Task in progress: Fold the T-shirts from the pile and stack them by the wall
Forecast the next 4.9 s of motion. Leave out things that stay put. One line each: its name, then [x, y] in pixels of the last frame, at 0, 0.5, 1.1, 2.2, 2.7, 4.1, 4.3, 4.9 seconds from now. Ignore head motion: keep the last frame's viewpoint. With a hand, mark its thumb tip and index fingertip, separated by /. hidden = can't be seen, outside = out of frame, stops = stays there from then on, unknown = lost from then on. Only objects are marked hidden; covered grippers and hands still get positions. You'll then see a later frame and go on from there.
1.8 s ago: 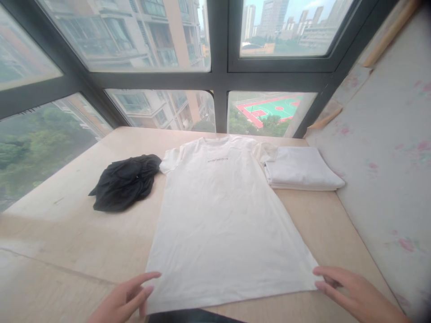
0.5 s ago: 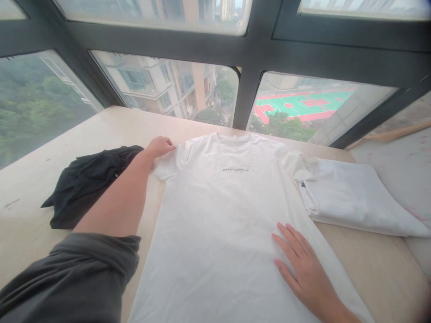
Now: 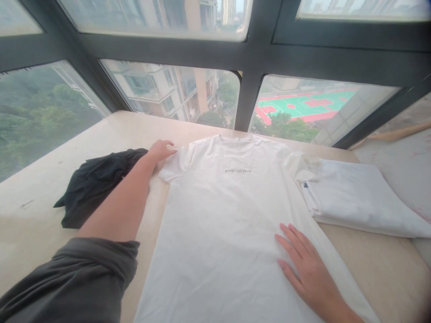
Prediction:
right hand: [280, 261]/[275, 237] [280, 261]/[275, 238] [280, 261]/[275, 237] [195, 151]/[194, 147] [226, 154]/[222, 147] [194, 143]/[190, 141] [201, 147]/[197, 142] [325, 153]/[326, 157]

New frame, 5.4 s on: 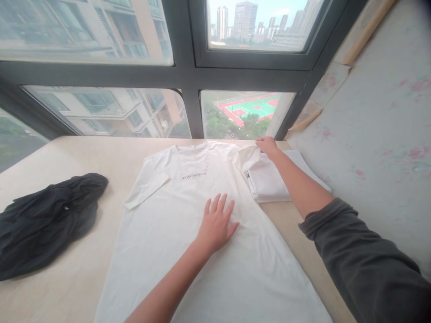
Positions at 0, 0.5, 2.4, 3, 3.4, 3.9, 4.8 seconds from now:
left hand: [236, 223]/[233, 204] [227, 226]/[227, 208] [224, 165]/[219, 162] [234, 177]/[235, 170] [229, 178]/[229, 167] [206, 203]/[205, 189] outside/[79, 315]
right hand: [256, 145]/[254, 144] [256, 145]/[253, 144] [234, 151]/[228, 151] [229, 152]/[226, 150] [235, 179]/[230, 172] [228, 219]/[230, 200] [251, 309]/[250, 278]

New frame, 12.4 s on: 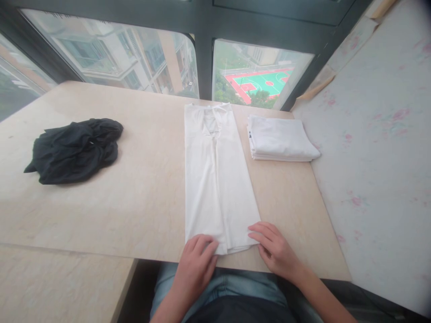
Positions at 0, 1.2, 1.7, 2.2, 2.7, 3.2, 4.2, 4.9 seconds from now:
white T-shirt: [218, 175] [220, 175] [219, 178] [217, 184] [218, 192] [219, 203] [214, 169] [215, 166]
left hand: [212, 255]/[219, 246] [219, 256]/[225, 254] [216, 266]/[216, 242] [184, 271]/[200, 260] [179, 283]/[193, 276] [176, 292]/[189, 288] [185, 162]/[179, 152] [186, 213]/[197, 206]
right hand: [262, 244]/[248, 238] [248, 253]/[236, 243] [235, 269]/[228, 243] [250, 269]/[236, 256] [264, 269]/[252, 267] [284, 265]/[268, 264] [244, 160]/[238, 152] [249, 205]/[243, 203]

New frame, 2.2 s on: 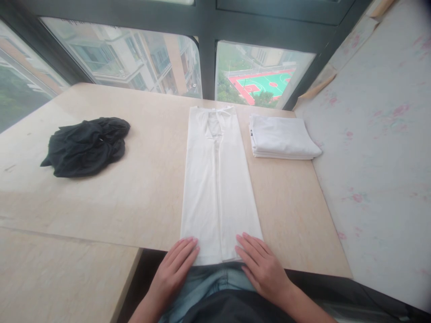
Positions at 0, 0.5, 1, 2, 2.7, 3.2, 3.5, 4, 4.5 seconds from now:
white T-shirt: [218, 179] [219, 187] [219, 195] [215, 164] [217, 162] [217, 163] [217, 162] [220, 174] [225, 218]
left hand: [186, 261]/[200, 251] [181, 270]/[194, 264] [177, 273]/[189, 271] [188, 158]/[182, 148] [188, 206]/[198, 200] [194, 203]/[199, 202] [195, 201]/[198, 202] [180, 220]/[187, 215] [173, 268]/[179, 263]
right hand: [249, 261]/[236, 248] [263, 260]/[251, 259] [281, 254]/[266, 252] [245, 157]/[239, 149] [250, 200]/[244, 198] [249, 196]/[242, 195] [250, 194]/[244, 194] [263, 211]/[253, 209] [294, 244]/[288, 241]

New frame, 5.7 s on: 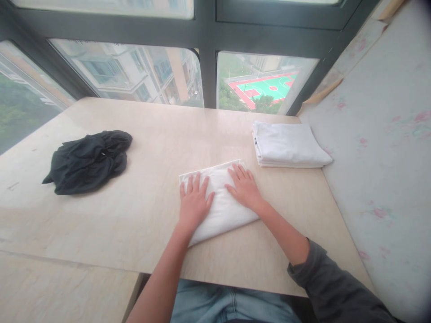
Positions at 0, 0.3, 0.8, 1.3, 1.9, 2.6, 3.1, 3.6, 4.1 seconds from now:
white T-shirt: [219, 199] [220, 203] [221, 204] [221, 204] [221, 204] [229, 218] [291, 200] [302, 118] [291, 137]
left hand: [213, 193]/[208, 178] [209, 196]/[206, 180] [220, 204]/[221, 189] [192, 220]/[195, 202] [183, 234]/[181, 225] [192, 233]/[196, 227] [240, 189]/[240, 191] [274, 125]/[269, 127] [268, 143]/[259, 137]
right hand: [227, 185]/[228, 171] [231, 187]/[233, 173] [229, 199]/[228, 184] [254, 204]/[254, 189] [269, 212]/[263, 206] [274, 214]/[265, 217] [349, 182]/[340, 188] unknown

